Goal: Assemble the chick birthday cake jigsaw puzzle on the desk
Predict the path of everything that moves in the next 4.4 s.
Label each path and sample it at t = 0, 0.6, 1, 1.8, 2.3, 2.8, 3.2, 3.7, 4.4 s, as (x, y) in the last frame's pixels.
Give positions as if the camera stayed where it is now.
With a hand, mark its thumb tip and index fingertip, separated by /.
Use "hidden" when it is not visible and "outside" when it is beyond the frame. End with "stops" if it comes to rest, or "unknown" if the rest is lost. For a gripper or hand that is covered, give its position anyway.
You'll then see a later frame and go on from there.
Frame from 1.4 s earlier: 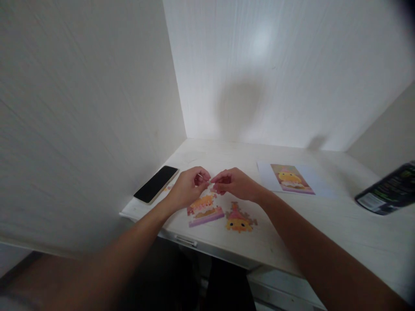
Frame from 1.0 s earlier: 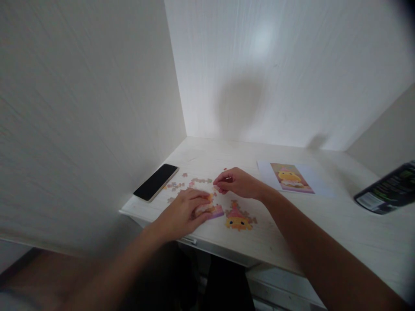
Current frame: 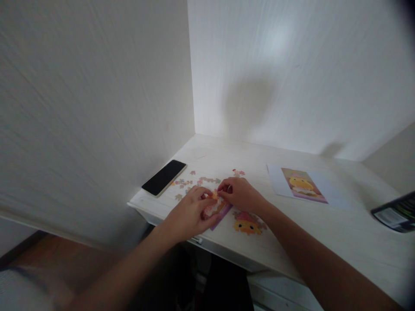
dark pink puzzle piece: (219, 193) (245, 191) (245, 191) (245, 191) (239, 190) (233, 189) (227, 187) (225, 188) (225, 192)
left hand: (221, 215)/(220, 207) (223, 226)/(225, 206) (210, 218)/(224, 204) (189, 196)/(193, 189) (203, 204)/(207, 197) (203, 201)/(207, 199) (212, 216)/(220, 208) (210, 219)/(219, 212) (212, 219)/(219, 212)
right hand: (221, 192)/(219, 194) (249, 169)/(244, 164) (245, 175)/(240, 171) (241, 181)/(239, 175) (206, 197)/(206, 187) (208, 203)/(206, 195) (225, 187)/(225, 182) (224, 189)/(223, 189) (226, 191)/(222, 191)

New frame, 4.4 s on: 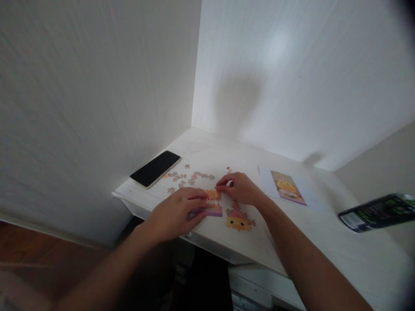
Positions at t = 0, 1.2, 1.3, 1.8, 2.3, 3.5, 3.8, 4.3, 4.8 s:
dark pink puzzle piece: (218, 189) (220, 195) (219, 195) (217, 199) (219, 203) hidden hidden hidden hidden
left hand: (206, 214)/(213, 208) (206, 214)/(214, 208) (206, 215)/(213, 208) (206, 215)/(213, 208) (206, 215)/(213, 208) (202, 201)/(204, 194) (198, 189)/(202, 186) (192, 190)/(194, 184) (192, 191)/(200, 192)
right hand: (220, 188)/(216, 188) (221, 199)/(221, 198) (219, 199)/(220, 199) (220, 201)/(221, 201) (222, 205)/(223, 204) (208, 199)/(208, 193) (206, 190)/(207, 185) (200, 214)/(198, 202) (202, 220)/(200, 204)

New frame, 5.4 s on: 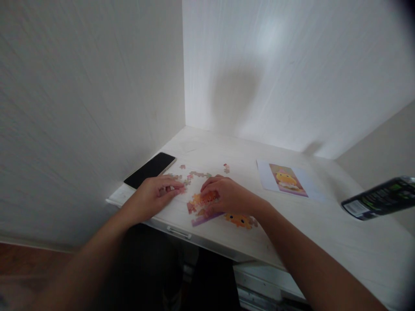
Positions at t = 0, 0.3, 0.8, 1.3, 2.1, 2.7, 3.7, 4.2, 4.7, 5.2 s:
cake puzzle section with purple border: (206, 206) (206, 206) (207, 207) (207, 207) (207, 207) (217, 204) (224, 203) stops
yellow chick face puzzle section: (241, 220) (241, 220) (241, 220) (241, 220) (241, 220) (247, 215) (249, 208) (244, 208) stops
left hand: (181, 191)/(186, 188) (178, 197)/(179, 197) (161, 177)/(168, 173) (177, 176)/(183, 177) (180, 197)/(177, 198) (226, 228)/(231, 214) (227, 221)/(233, 211) (227, 219)/(233, 214) (227, 220)/(233, 215) (227, 220)/(237, 220)
right hand: (202, 218)/(201, 201) (203, 215)/(204, 201) (212, 181)/(212, 180) (219, 174)/(217, 173) (239, 179)/(239, 178) (249, 210)/(252, 200) (246, 218)/(243, 201) (241, 218)/(239, 203) (251, 230)/(242, 218) (250, 229)/(239, 221)

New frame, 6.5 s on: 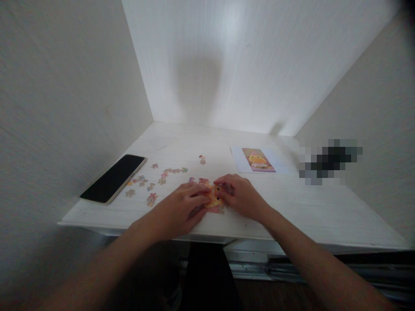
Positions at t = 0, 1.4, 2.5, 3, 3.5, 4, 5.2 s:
cake puzzle section with purple border: (203, 194) (198, 195) (195, 196) (198, 199) (204, 210) (208, 212) (210, 210)
yellow chick face puzzle section: (220, 194) (217, 196) (213, 194) (211, 193) (211, 190) (213, 192) (208, 190)
red and white puzzle piece: (202, 157) (202, 157) (202, 157) (199, 155) (207, 159) (212, 165) (221, 202)
left hand: (206, 210)/(217, 204) (205, 211)/(213, 206) (205, 216)/(207, 211) (205, 223)/(209, 203) (202, 232)/(209, 208) (206, 216)/(213, 198) (197, 219)/(208, 208)
right hand: (219, 191)/(213, 185) (226, 211)/(214, 193) (222, 200)/(212, 190) (201, 159)/(195, 156) (214, 161)/(203, 159) (213, 166)/(211, 164) (221, 205)/(221, 206)

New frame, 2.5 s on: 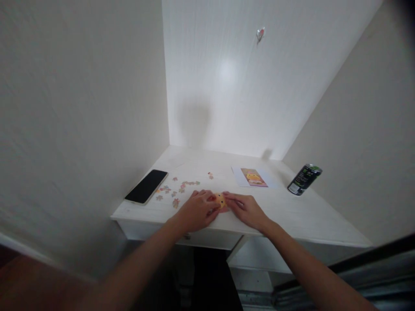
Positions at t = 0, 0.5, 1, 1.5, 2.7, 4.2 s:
cake puzzle section with purple border: (209, 201) (211, 203) (216, 213) (219, 214) (220, 213) (216, 213)
yellow chick face puzzle section: (222, 202) (221, 200) (220, 198) (222, 200) (218, 198) (214, 197)
red and white puzzle piece: (210, 174) (209, 172) (215, 175) (219, 179) (228, 206) (224, 203)
left hand: (219, 212)/(220, 210) (220, 216)/(222, 203) (218, 225)/(221, 209) (219, 214)/(223, 202) (213, 215)/(220, 209) (188, 222)/(194, 218)
right hand: (230, 202)/(223, 196) (211, 174)/(206, 172) (221, 177)/(213, 175) (221, 180)/(219, 179) (230, 207)/(229, 208) (223, 204)/(229, 203)

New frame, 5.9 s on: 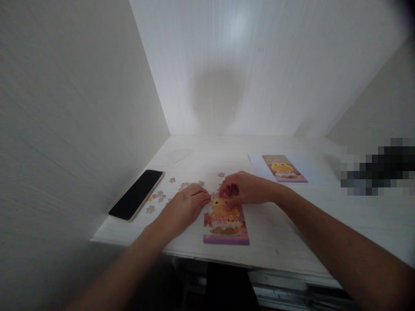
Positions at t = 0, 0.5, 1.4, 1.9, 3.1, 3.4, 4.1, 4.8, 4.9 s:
pink puzzle piece: (166, 216) (166, 216) (166, 216) (166, 216) (208, 226) stops
pale pink puzzle piece: hidden hidden hidden hidden (169, 216) (169, 216) (185, 211) (200, 205) (205, 201)
left hand: (209, 200)/(212, 201) (210, 201)/(214, 203) (179, 189)/(185, 178) (180, 192)/(186, 182) (210, 231)/(214, 231) (210, 232)/(212, 234) (177, 234)/(180, 222) (195, 210)/(200, 204) (200, 205)/(206, 200)
right hand: (229, 207)/(222, 198) (228, 207)/(220, 199) (230, 169)/(229, 168) (229, 172)/(227, 171) (222, 215)/(219, 211) (223, 213)/(220, 211) (218, 195)/(220, 197) (223, 184)/(223, 185) (225, 180)/(225, 182)

